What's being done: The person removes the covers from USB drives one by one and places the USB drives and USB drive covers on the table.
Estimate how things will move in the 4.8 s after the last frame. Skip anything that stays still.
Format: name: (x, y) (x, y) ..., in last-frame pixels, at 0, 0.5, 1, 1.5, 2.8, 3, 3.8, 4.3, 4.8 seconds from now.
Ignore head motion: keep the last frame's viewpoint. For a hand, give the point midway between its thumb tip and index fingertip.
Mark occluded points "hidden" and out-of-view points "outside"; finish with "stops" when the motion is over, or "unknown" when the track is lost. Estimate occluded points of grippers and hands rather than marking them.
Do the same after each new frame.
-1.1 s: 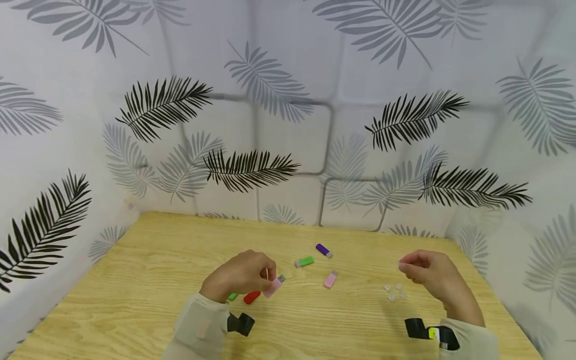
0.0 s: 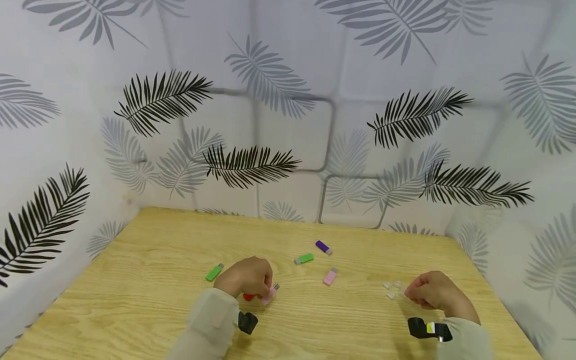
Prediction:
right hand: (399, 285) (401, 290) (401, 293) (403, 294) (380, 281) (367, 276) (333, 266) (329, 270) (327, 269)

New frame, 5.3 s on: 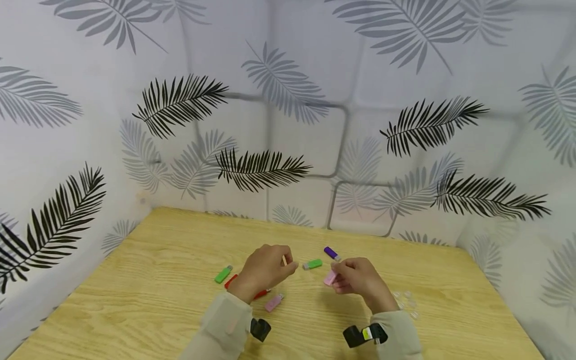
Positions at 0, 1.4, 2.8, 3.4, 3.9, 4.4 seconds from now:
pink USB drive: (331, 278) (314, 268) (318, 267) (321, 267) (322, 268) (312, 257)
left hand: (296, 260) (321, 266) (320, 266) (320, 263) (320, 264) (309, 255)
right hand: (330, 262) (325, 266) (332, 266) (332, 264) (333, 265) (358, 259)

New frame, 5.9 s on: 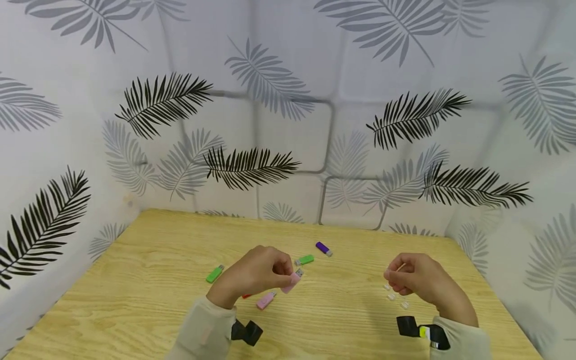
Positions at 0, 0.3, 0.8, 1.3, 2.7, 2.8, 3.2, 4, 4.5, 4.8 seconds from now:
pink USB drive: (292, 281) (289, 291) (288, 298) (287, 307) (284, 311) stops
clear USB drive cover: (386, 275) (388, 284) (387, 288) (389, 297) (394, 309) (394, 309) (394, 310) hidden hidden hidden
left hand: (294, 274) (293, 281) (291, 288) (290, 296) (286, 298) (286, 298) (285, 297) (297, 267) (307, 254) (309, 254)
right hand: (378, 267) (380, 276) (384, 282) (386, 290) (391, 301) (391, 301) (392, 297) (379, 286) (376, 285) (374, 285)

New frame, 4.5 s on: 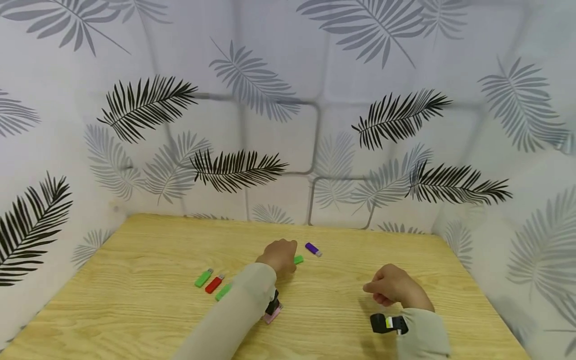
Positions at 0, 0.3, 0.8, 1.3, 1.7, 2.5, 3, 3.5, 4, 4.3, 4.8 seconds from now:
clear USB drive cover: hidden hidden hidden hidden (289, 269) (299, 276) (304, 277) hidden hidden hidden hidden
left hand: (296, 255) (299, 255) (297, 260) (292, 257) (284, 252) (291, 259) (294, 261) (294, 263) (297, 266) stops
right hand: (363, 284) (362, 283) (361, 283) (358, 281) (344, 279) (316, 282) (304, 280) (306, 268) stops

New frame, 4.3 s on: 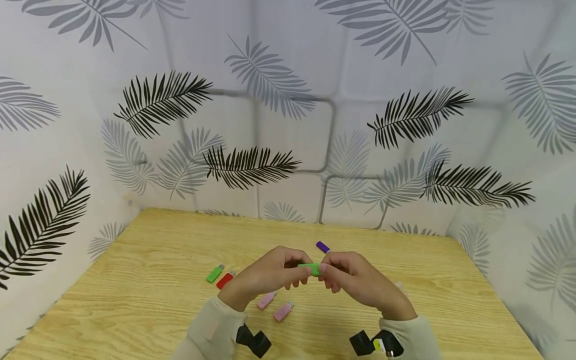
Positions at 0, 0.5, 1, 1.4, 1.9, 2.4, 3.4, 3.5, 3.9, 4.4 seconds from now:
green USB drive: (311, 269) (310, 270) (311, 270) (311, 268) (310, 267) (311, 267) (311, 267) (311, 267) (276, 241) (272, 238)
left hand: (312, 265) (313, 267) (315, 268) (314, 265) (312, 263) (312, 262) (310, 262) (310, 262) (279, 238) (270, 235)
right hand: (321, 266) (320, 268) (321, 269) (324, 267) (323, 267) (323, 267) (324, 267) (324, 267) (353, 257) (348, 256)

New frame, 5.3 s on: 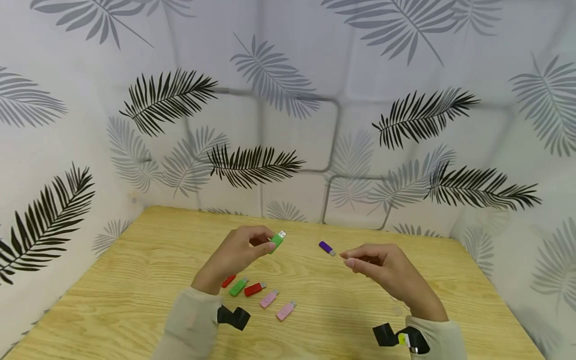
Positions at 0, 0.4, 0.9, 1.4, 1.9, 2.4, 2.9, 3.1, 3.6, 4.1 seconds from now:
green USB drive: (276, 241) (263, 249) (256, 257) (255, 263) stops
clear USB drive cover: (343, 258) (345, 259) (350, 260) (349, 259) (355, 260) (371, 262) (404, 265) (406, 269) (405, 274) (390, 284)
left hand: (280, 241) (268, 248) (260, 254) (259, 256) (257, 259) stops
right hand: (341, 253) (343, 252) (347, 254) (347, 254) (351, 253) (365, 254) (396, 257) (398, 262) (397, 266) (384, 271)

